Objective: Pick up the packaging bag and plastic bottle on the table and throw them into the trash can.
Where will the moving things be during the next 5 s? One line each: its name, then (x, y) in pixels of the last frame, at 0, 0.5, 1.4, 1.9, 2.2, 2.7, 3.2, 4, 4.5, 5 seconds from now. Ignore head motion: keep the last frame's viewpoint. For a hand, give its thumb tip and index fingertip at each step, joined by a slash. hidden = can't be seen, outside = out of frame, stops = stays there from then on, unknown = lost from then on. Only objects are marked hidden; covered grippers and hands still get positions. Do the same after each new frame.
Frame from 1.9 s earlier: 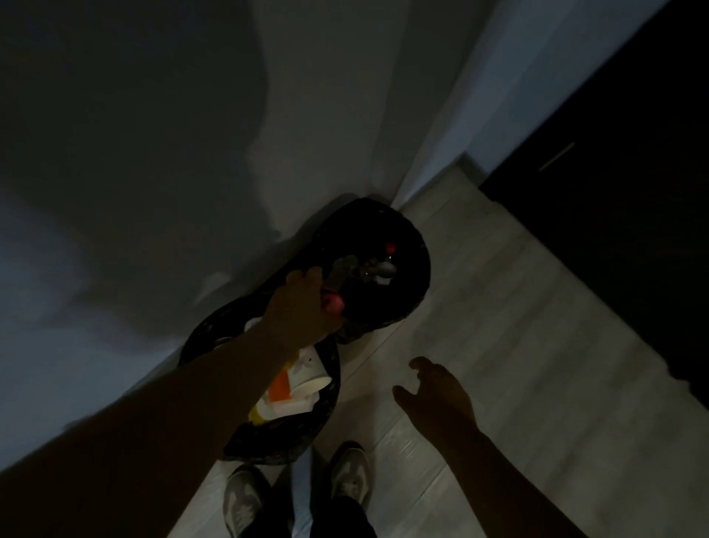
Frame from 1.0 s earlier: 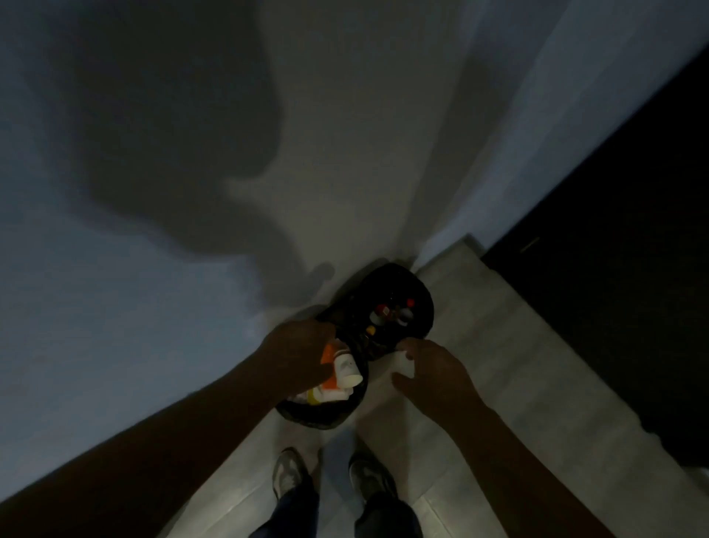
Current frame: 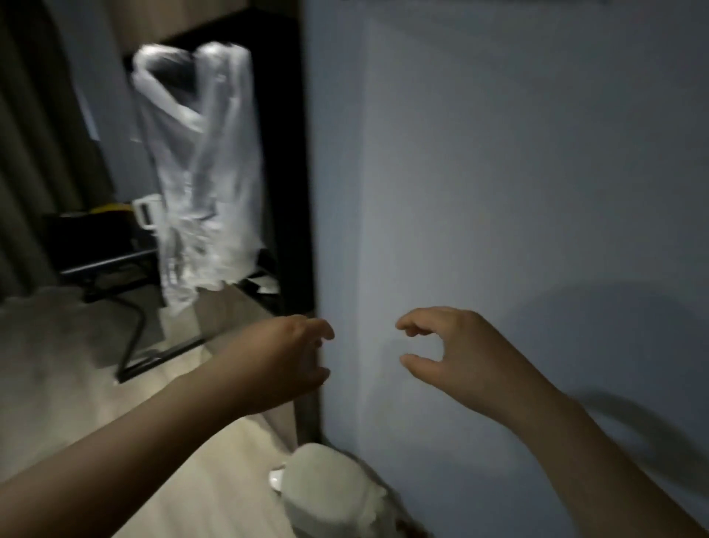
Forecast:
left hand: (333, 370)/(341, 333) outside outside outside outside outside outside outside outside/(3, 178) (15, 185)/(21, 183)
right hand: (399, 356)/(392, 323) outside outside outside outside outside outside outside (15, 179)/(21, 177) (31, 183)/(37, 182)

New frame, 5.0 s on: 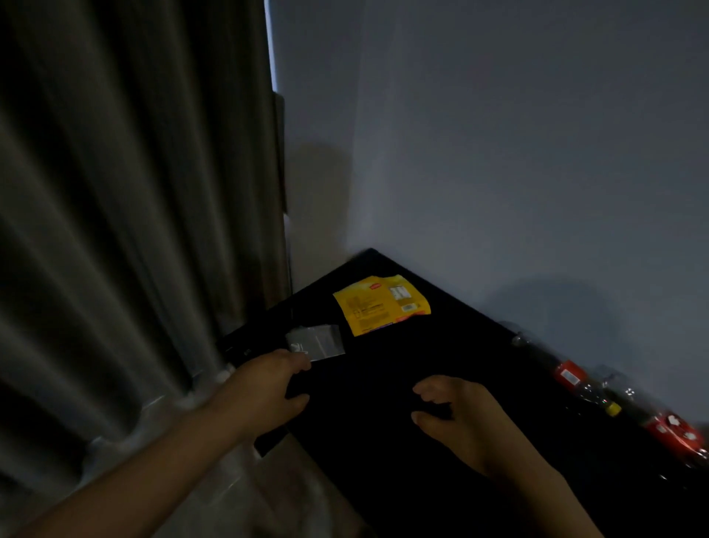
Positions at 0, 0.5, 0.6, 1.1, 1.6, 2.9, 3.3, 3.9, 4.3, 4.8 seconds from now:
yellow packaging bag: (381, 304) (381, 304) (381, 304) (381, 304) (381, 304) (383, 306) (407, 317) (431, 320) (431, 325) (455, 321)
small clear plastic wrapper: (316, 342) (316, 342) (316, 342) (316, 342) (332, 342) hidden hidden hidden (445, 317) (438, 285)
clear plastic bottle with red label and yellow cap: (569, 375) (569, 375) (569, 375) (569, 375) (569, 375) (569, 375) (569, 375) (560, 390) (508, 390) (495, 366)
left hand: (308, 397)/(313, 373) (332, 338)/(335, 320) (336, 333)/(338, 320) (335, 345)/(331, 328) (324, 361)/(333, 328) (393, 329)/(398, 294) (417, 343)/(429, 312) (448, 333)/(452, 317) (440, 331)/(437, 327) (437, 299)/(428, 299)
right hand: (413, 413)/(408, 386) (402, 337)/(401, 323) (403, 330)/(401, 319) (401, 329)/(401, 319) (389, 331)/(389, 322) (437, 352)/(439, 345) (503, 364)/(520, 352) (528, 372)/(544, 363) (493, 370)/(513, 371) (481, 334)/(505, 335)

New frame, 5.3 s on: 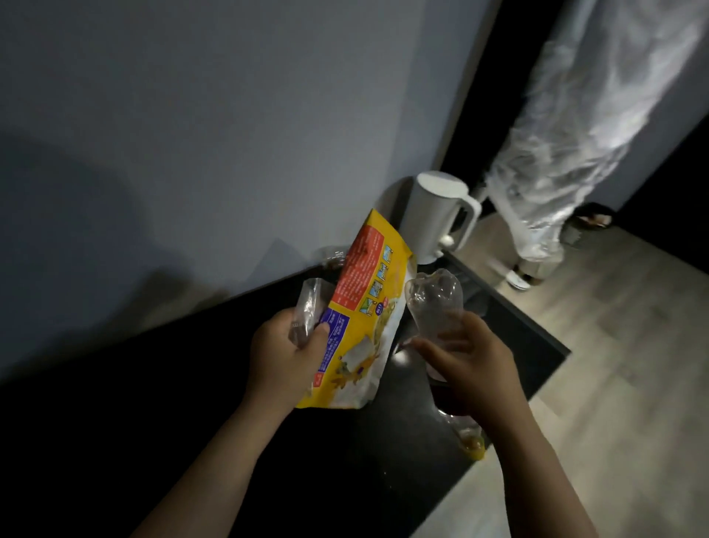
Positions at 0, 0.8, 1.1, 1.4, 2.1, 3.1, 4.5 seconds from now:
yellow packaging bag: (360, 314) outside outside outside outside outside outside
small clear plastic wrapper: (311, 310) outside outside outside outside outside (703, 154)
clear plastic bottle with red label and yellow cap: (446, 357) outside outside outside outside outside outside
left hand: (327, 321)/(328, 325) outside outside outside outside outside (700, 158)/(704, 157)
right hand: (414, 345)/(438, 311) outside outside outside outside outside outside

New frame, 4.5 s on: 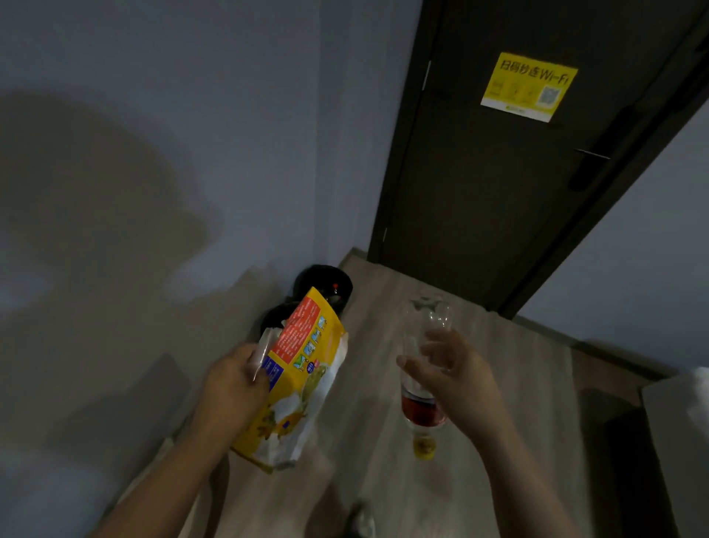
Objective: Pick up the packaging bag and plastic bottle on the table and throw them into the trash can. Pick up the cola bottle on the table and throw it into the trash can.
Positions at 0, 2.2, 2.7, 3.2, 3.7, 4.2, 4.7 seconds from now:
yellow packaging bag: (292, 379) (285, 336) (291, 350) (294, 345) (296, 340) (296, 340) hidden
clear plastic bottle with red label and yellow cap: (425, 375) (340, 272) (335, 269) (333, 272) (330, 247) hidden hidden
left hand: (255, 373)/(263, 370) (294, 311)/(291, 315) (299, 319)/(292, 322) (312, 312)/(295, 316) (310, 283)/(299, 286) (310, 255)/(294, 254) (236, 437)/(190, 450)
right hand: (401, 358)/(423, 329) (336, 277)/(338, 268) (331, 275)/(335, 268) (327, 273)/(334, 268) (340, 255)/(340, 252) (326, 227)/(313, 224) (237, 365)/(192, 369)

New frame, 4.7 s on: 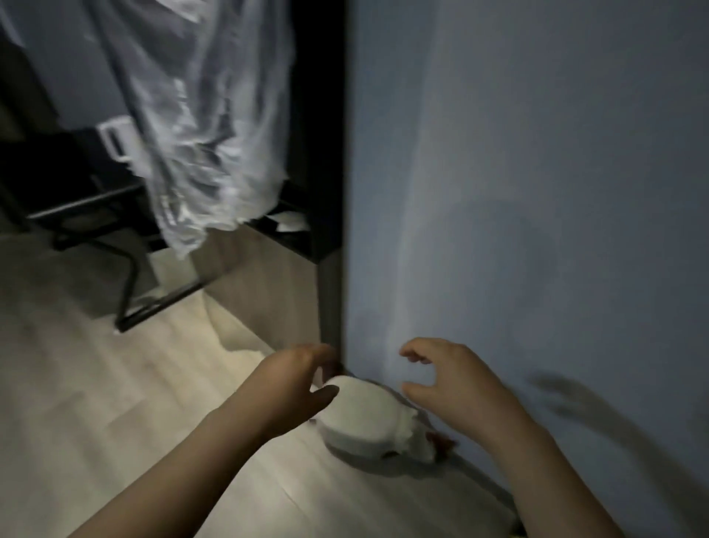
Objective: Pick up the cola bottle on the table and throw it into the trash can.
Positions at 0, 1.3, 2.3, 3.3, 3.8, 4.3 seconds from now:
left hand: (341, 384)/(340, 355) outside outside outside (27, 101)/(31, 96) (56, 116)/(58, 113)
right hand: (397, 380)/(393, 345) (8, 154)/(1, 141) outside (16, 115)/(23, 110) (68, 112)/(75, 109) (104, 131)/(114, 128)

